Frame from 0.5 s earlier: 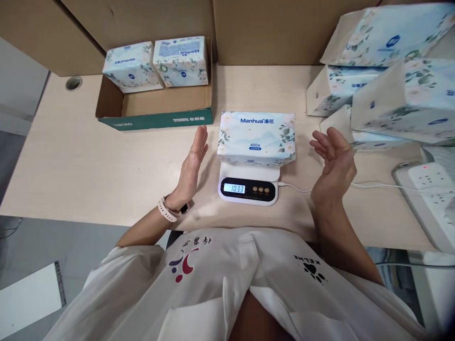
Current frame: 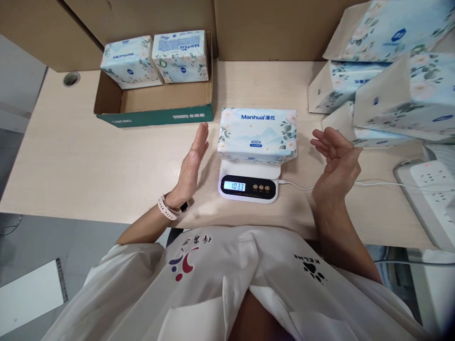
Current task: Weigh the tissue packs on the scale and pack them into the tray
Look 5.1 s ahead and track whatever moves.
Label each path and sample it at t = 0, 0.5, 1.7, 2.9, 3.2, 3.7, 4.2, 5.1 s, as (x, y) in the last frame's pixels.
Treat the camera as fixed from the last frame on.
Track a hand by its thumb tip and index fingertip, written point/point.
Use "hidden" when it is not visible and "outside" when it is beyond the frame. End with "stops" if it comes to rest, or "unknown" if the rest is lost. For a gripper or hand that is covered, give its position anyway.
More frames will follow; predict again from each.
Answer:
blue floral tissue pack: (257, 134) (257, 134) (257, 134) (118, 80) (132, 86) (129, 89) stops
blue floral tissue pack: (411, 96) (411, 96) (411, 96) (411, 96) (411, 96) (411, 96) (302, 107) (260, 140)
left hand: (188, 155)/(205, 122) (187, 153)/(207, 123) (190, 153)/(208, 125) (89, 63)/(76, 54) (134, 101)/(124, 88) (366, 58)/(358, 61) (269, 127)/(294, 89) (192, 156)/(208, 126)
right hand: (364, 147)/(323, 130) (371, 149)/(324, 130) (386, 157)/(325, 133) (137, 92)/(151, 74) (168, 128)/(163, 113) outside (347, 152)/(376, 102) (368, 157)/(352, 124)

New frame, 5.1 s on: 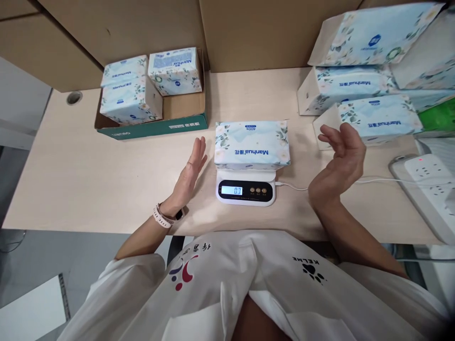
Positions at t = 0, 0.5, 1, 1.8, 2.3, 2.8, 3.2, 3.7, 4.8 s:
blue floral tissue pack: (252, 145) (252, 145) (252, 145) (252, 145) (252, 145) (245, 131) (152, 58) (178, 93) (174, 95)
blue floral tissue pack: (370, 119) (370, 119) (370, 119) (370, 119) (370, 119) (370, 119) (370, 119) (370, 119) (254, 140)
left hand: (187, 163)/(202, 134) (187, 164)/(204, 137) (190, 163)/(208, 137) (187, 164)/(208, 139) (190, 161)/(209, 137) (214, 166)/(215, 120) (129, 59)/(116, 51) (189, 95)/(181, 85) (203, 144)/(234, 140)
right hand: (356, 154)/(338, 124) (366, 161)/(350, 127) (366, 157)/(342, 128) (370, 157)/(336, 128) (331, 154)/(289, 155) (264, 162)/(282, 120) (170, 93)/(177, 30) (305, 80)/(304, 61) (285, 160)/(280, 125)

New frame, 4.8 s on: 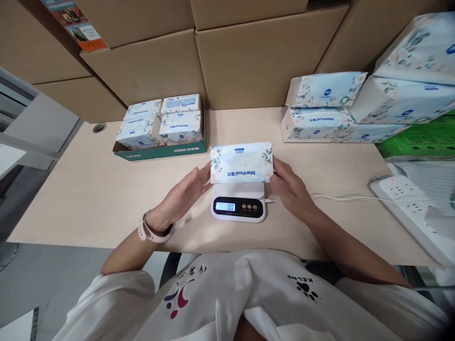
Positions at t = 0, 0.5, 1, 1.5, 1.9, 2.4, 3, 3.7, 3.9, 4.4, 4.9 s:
blue floral tissue pack: (242, 163) (244, 160) (244, 160) (244, 160) (244, 160) (244, 160) (244, 160) (244, 160) (244, 160) (241, 162) (182, 84)
left hand: (199, 165)/(225, 163) (175, 164)/(201, 155) (180, 166)/(206, 158) (183, 165)/(207, 159) (184, 165)/(208, 160) (184, 165)/(207, 161) (185, 165)/(207, 161) (187, 167)/(208, 164) (189, 167)/(208, 163) (198, 174)/(214, 160) (155, 81)/(157, 68)
right hand: (267, 179)/(263, 151) (295, 166)/(281, 151) (300, 168)/(282, 153) (300, 169)/(280, 154) (298, 168)/(279, 155) (298, 166)/(279, 155) (299, 167)/(281, 154) (297, 165)/(281, 153) (296, 164)/(279, 152) (278, 167)/(266, 149) (197, 72)/(208, 63)

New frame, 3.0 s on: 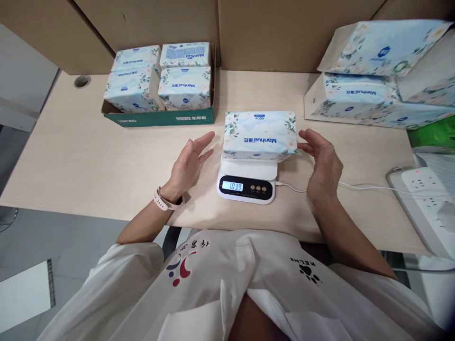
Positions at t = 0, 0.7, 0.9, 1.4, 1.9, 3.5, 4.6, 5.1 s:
blue floral tissue pack: (260, 134) (260, 134) (260, 134) (257, 136) (191, 10) (178, 31) stops
blue floral tissue pack: (380, 48) (380, 48) (380, 48) (380, 48) (380, 48) (353, 34) (256, 144) (256, 144)
left hand: (191, 134)/(217, 133) (194, 137)/(217, 136) (196, 138)/(217, 135) (206, 146)/(223, 132) outside (318, 18)/(328, 2) (181, 134)/(206, 118) (178, 137)/(211, 120)
right hand: (329, 147)/(305, 131) (327, 144)/(305, 129) (326, 143)/(303, 128) (304, 145)/(287, 123) outside (395, 48)/(389, 29) (373, 146)/(329, 127) (410, 145)/(343, 128)

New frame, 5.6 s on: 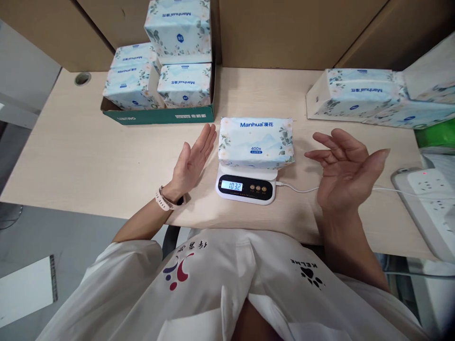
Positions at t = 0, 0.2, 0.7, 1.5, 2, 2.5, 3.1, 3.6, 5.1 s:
blue floral tissue pack: (256, 142) (256, 142) (256, 142) (256, 142) (255, 144) (205, 67) (188, 58) stops
blue floral tissue pack: (355, 94) (355, 94) (355, 94) (355, 94) (355, 94) (355, 94) (346, 94) (286, 97) (257, 139)
right hand: (406, 144)/(334, 132) (411, 145)/(334, 133) (407, 145)/(329, 135) (406, 145)/(319, 138) (320, 151)/(290, 144) (240, 102)/(233, 65) (360, 40)/(333, 74) (318, 56)/(305, 59) (382, 150)/(327, 129)

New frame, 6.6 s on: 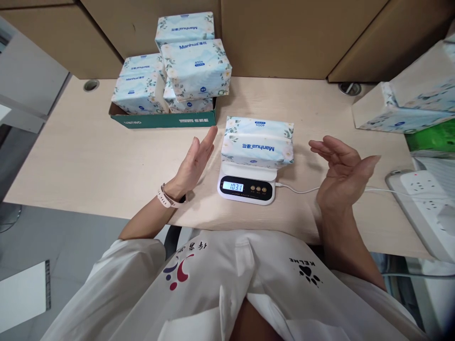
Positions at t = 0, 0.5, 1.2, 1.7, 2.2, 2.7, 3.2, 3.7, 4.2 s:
blue floral tissue pack: (258, 141) (257, 142) (40, 32) (107, 58) stops
blue floral tissue pack: outside outside outside outside outside outside (262, 139) (260, 143) (260, 143)
left hand: (198, 133)/(222, 124) (219, 156)/(228, 131) (21, 53)/(61, 28) (68, 55)/(28, 33) outside outside (230, 129)/(257, 133) (195, 134)/(214, 128) (234, 74)/(247, 63)
right hand: (393, 156)/(321, 140) (305, 162)/(280, 149) (155, 158)/(136, 98) unknown

